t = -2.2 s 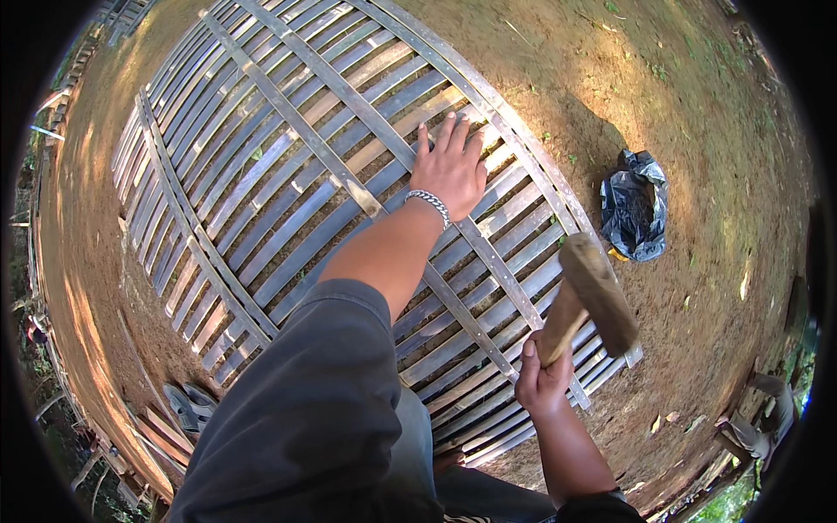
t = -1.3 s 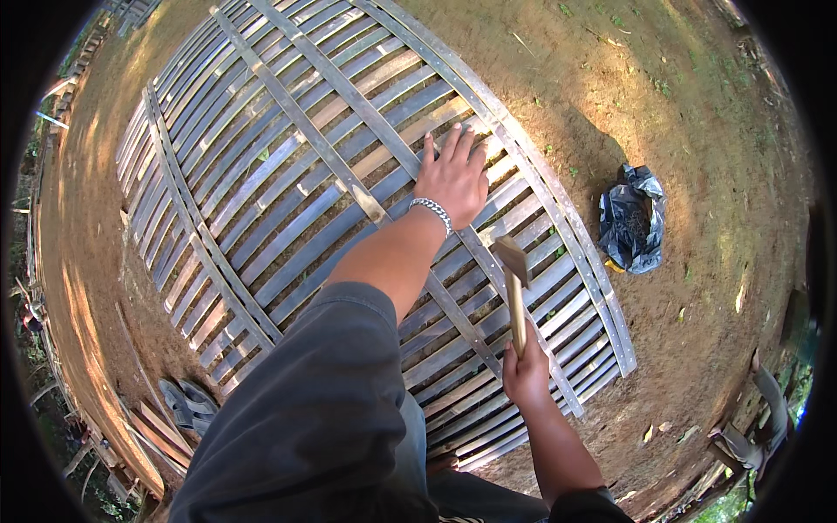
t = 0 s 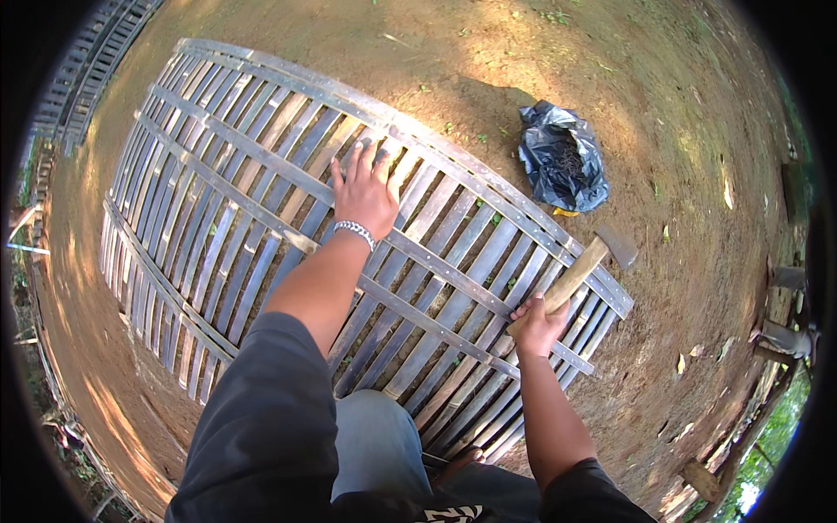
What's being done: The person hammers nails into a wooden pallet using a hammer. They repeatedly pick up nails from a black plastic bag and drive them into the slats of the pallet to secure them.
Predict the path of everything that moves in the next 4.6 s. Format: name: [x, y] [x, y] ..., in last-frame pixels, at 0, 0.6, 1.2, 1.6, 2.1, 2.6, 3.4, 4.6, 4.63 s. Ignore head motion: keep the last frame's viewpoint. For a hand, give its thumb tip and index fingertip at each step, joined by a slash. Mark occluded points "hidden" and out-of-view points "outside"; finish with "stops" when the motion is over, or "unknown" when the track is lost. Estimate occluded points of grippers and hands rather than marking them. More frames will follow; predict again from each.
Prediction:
wooden-handled hatchet: [585, 268] [574, 268] [574, 265] [577, 262] [571, 263] [573, 264] [571, 266] [506, 278] [490, 285]
small metal nail: hidden hidden hidden [432, 283] [395, 278] [399, 238] [404, 237] [415, 245] [416, 245]
left hand: [396, 185]/[390, 159] [499, 228]/[491, 218] [490, 221]/[488, 219] [432, 279]/[426, 279] [394, 278]/[393, 273] [397, 241]/[395, 231] [401, 240]/[397, 230] [410, 248]/[410, 249] [410, 248]/[411, 248]
right hand: [539, 293]/[549, 291] [528, 293]/[540, 290] [529, 293]/[542, 288] [531, 291]/[542, 288] [532, 288]/[542, 288] [533, 289]/[543, 288] [532, 289]/[543, 287] [491, 337]/[505, 311] [483, 343]/[497, 314]

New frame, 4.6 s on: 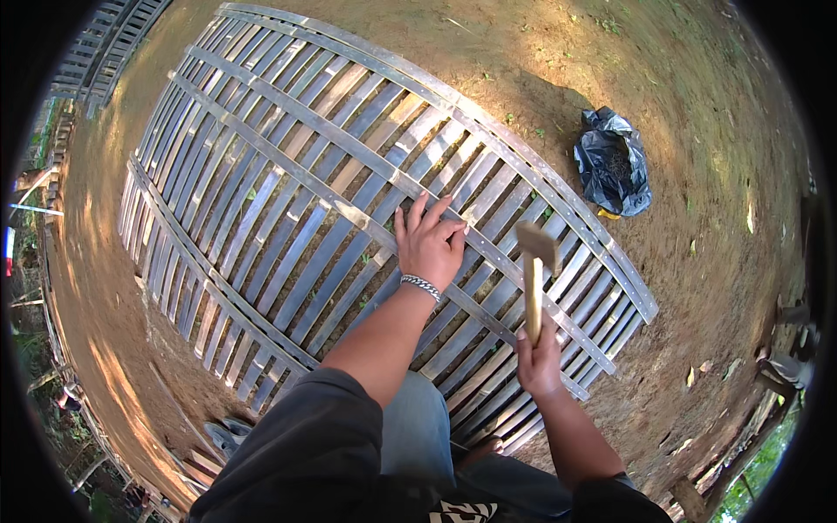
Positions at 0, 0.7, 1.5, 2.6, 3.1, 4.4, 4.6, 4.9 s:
wooden-handled hatchet: [534, 275] [493, 262] [512, 275] [496, 258] [539, 252] [501, 257] [613, 291] [548, 240]
left hand: [460, 229]/[460, 230] [461, 230]/[462, 230] [451, 165]/[438, 134] stops
right hand: [522, 330]/[538, 304] [504, 324]/[514, 291] [510, 337]/[519, 308] [509, 321]/[518, 288] [519, 322]/[532, 287] [512, 318]/[521, 289] [521, 316]/[527, 297] [522, 313]/[531, 286]

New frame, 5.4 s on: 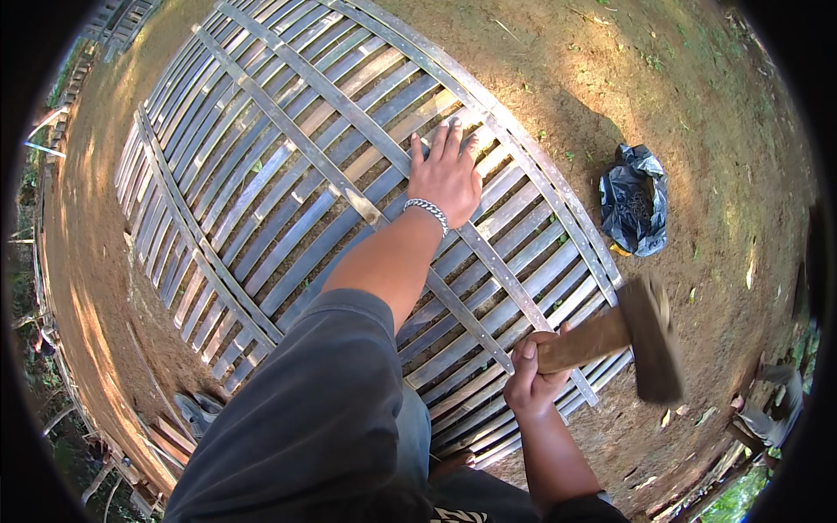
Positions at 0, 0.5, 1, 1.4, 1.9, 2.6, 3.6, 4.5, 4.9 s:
wooden-handled hatchet: [615, 340] [584, 305] [608, 313] [604, 306] [611, 309] [613, 310] [617, 311] [614, 308] [613, 306]
small metal nail: hidden hidden hidden hidden hidden [607, 213] [449, 227] stops
left hand: [472, 171]/[467, 139] [462, 171]/[459, 138] [555, 199]/[561, 187] [612, 193]/[605, 184] [620, 189]/[616, 187] [600, 212]/[601, 206] [442, 227]/[446, 221] [450, 225]/[446, 222] [450, 224]/[447, 222]
right hand: [519, 341]/[525, 327] [542, 347]/[549, 341] [565, 319]/[567, 327] [561, 318]/[562, 329] [563, 319]/[567, 327] [566, 318]/[570, 326] [577, 318]/[583, 321] stops

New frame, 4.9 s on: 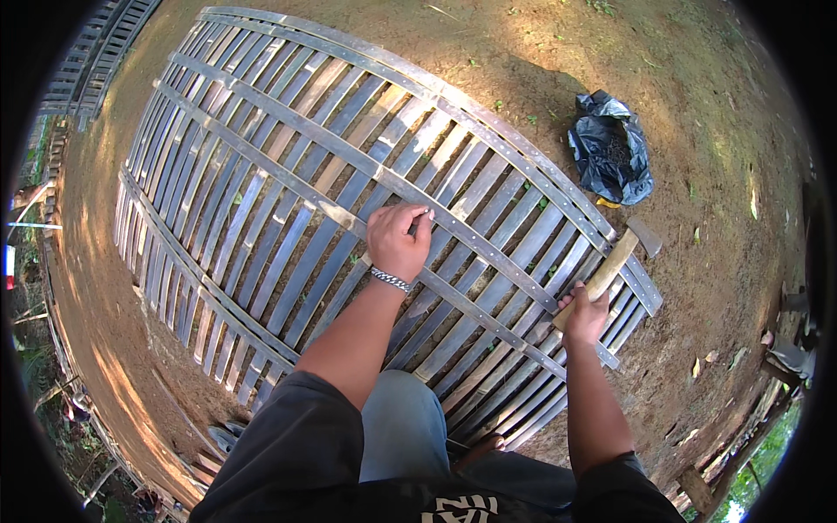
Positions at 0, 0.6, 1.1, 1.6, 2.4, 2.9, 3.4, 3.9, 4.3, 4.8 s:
wooden-handled hatchet: [615, 263] [618, 265] [477, 246] [485, 232] [480, 232] [494, 243] [512, 270] [485, 244] [508, 232] [536, 252]
left hand: [428, 213]/[424, 212] [434, 214]/[433, 213] [435, 214]/[435, 214] [436, 213]/[437, 214] [436, 214]/[437, 215] [435, 214]/[437, 215] [403, 161]/[393, 139] [429, 147]/[419, 118] stops
right hand: [577, 281]/[584, 283] [578, 285]/[585, 286] [483, 310]/[494, 288] [489, 303]/[499, 269] [493, 306]/[500, 272] [499, 312]/[506, 280] [512, 337]/[522, 309] [502, 312]/[508, 280] [508, 308]/[516, 273] [508, 306]/[516, 271]

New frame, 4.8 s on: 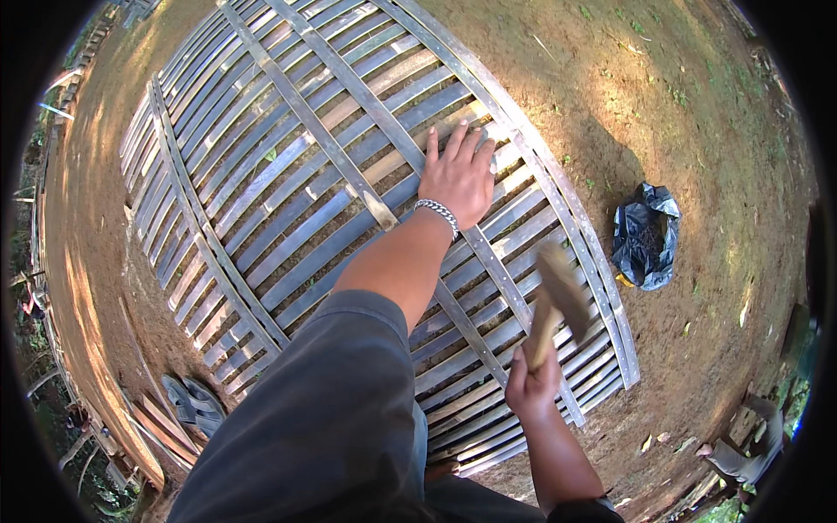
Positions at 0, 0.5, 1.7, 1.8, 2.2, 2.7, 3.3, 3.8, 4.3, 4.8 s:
wooden-handled hatchet: [553, 307] [519, 285] [576, 353] [501, 279] [520, 275] [545, 299] [569, 285] [572, 328] [545, 372] [550, 375]
right hand: [512, 349]/[530, 320] [511, 346]/[525, 317] [506, 344]/[518, 323] [504, 336]/[513, 313] [501, 339]/[515, 317] [512, 355]/[519, 343] [527, 325]/[522, 325] [540, 352]/[540, 350] [523, 411]/[528, 398] [533, 424]/[545, 400]

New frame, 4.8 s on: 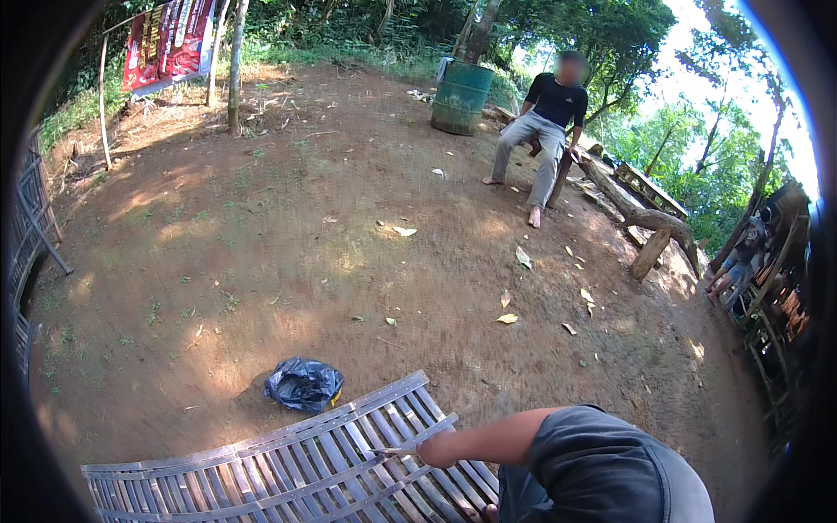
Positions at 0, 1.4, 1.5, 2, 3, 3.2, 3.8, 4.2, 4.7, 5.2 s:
wooden-handled hatchet: [399, 452] [414, 437] [414, 438] [409, 446] [415, 434] [411, 433] [399, 448] [322, 477] [301, 487] [301, 488]
small metal nail: hidden hidden hidden hidden [337, 468] [320, 505] [282, 495] stops
left hand: outside outside outside [305, 391]/[303, 390] [339, 471]/[330, 470] [321, 507]/[316, 506] [282, 497]/[282, 499] stops
right hand: [439, 461]/[424, 451] [449, 429]/[445, 421] [451, 432]/[446, 424] [447, 447]/[444, 440] [456, 435]/[445, 427] [452, 430]/[440, 422] [441, 444]/[421, 435] [368, 482]/[346, 471] [343, 487]/[322, 478] [342, 487]/[319, 479]

